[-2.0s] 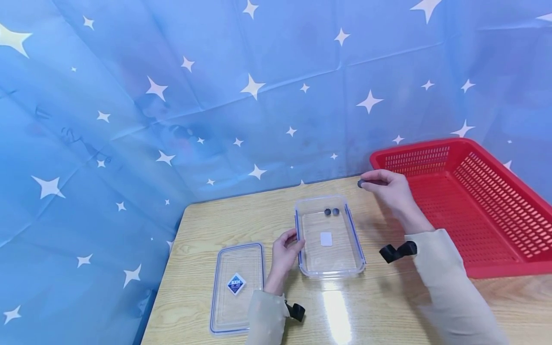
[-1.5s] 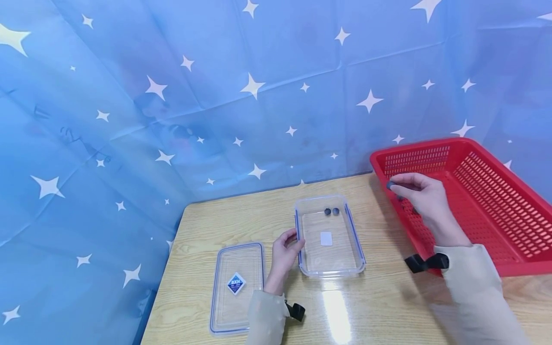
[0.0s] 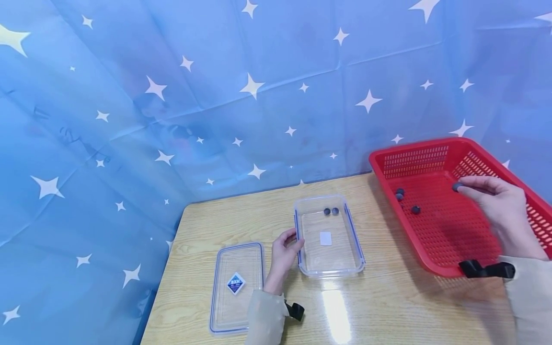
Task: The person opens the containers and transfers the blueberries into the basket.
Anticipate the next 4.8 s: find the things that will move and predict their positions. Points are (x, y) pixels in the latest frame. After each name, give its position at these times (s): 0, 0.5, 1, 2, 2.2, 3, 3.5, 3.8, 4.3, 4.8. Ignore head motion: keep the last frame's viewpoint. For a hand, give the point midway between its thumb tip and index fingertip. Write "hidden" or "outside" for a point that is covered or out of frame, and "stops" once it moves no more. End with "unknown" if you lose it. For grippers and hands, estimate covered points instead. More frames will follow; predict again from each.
dark blueberry: (456, 187) (459, 174) (447, 168) (405, 200) stops
right hand: (464, 180) (465, 167) (457, 164) (456, 164) (448, 163) (399, 169) (366, 182) (355, 185) (344, 193) (332, 198)

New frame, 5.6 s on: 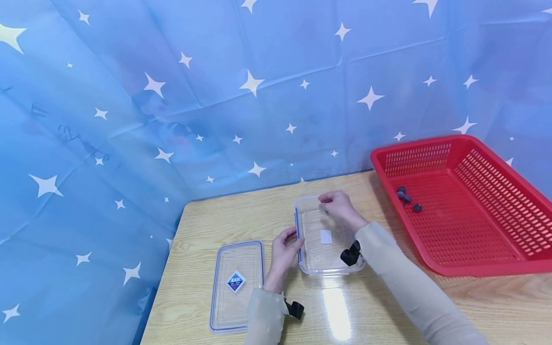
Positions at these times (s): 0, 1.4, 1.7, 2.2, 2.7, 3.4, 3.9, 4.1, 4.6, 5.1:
dark blueberry: hidden hidden hidden (316, 223) (314, 221) (311, 220) (312, 221) (310, 217) (311, 211) (316, 202)
right hand: (327, 202) (326, 208) (326, 209) (323, 215) (322, 220) (319, 221) (319, 222) (317, 220) (319, 214) (324, 204)

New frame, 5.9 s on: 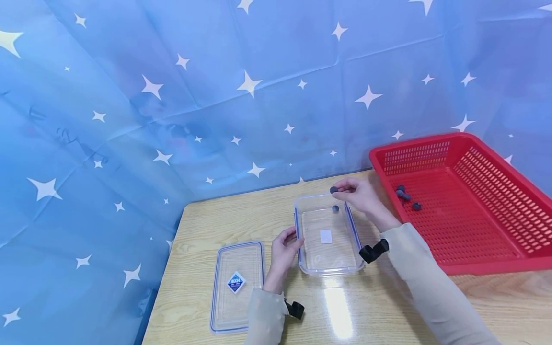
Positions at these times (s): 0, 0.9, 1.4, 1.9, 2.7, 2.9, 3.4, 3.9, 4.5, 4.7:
dark blueberry: (333, 190) (389, 169) (413, 161) (425, 159) (430, 166) (428, 170) (408, 187) stops
right hand: (342, 190) (396, 170) (421, 163) (434, 162) (439, 168) (443, 166) (429, 153) (406, 148) (373, 155) (366, 158)

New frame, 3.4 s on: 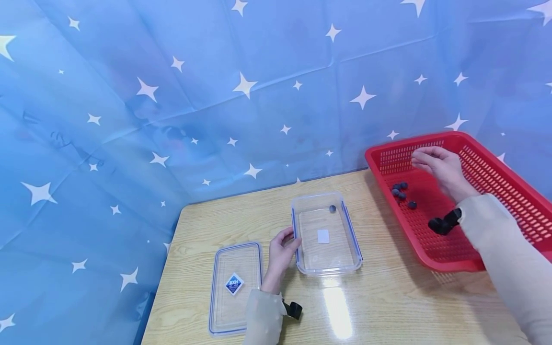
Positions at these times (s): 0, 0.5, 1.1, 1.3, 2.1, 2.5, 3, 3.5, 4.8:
right hand: (424, 152) (400, 148) (368, 155) (361, 157) (334, 179) (330, 186) (327, 197) (329, 201) (325, 208)

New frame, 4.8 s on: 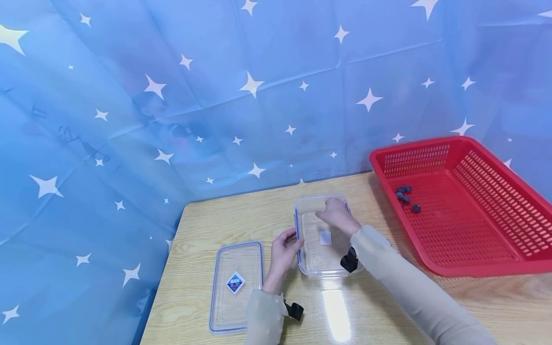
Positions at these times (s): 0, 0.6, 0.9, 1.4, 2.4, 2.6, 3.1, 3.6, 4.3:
dark blueberry: hidden (321, 216) (316, 215) (309, 213) (301, 217) (302, 215) (305, 205) (315, 199) hidden
right hand: (328, 209) (328, 205) (324, 209) (320, 213) (309, 222) (309, 218) (311, 205) (323, 200) unknown

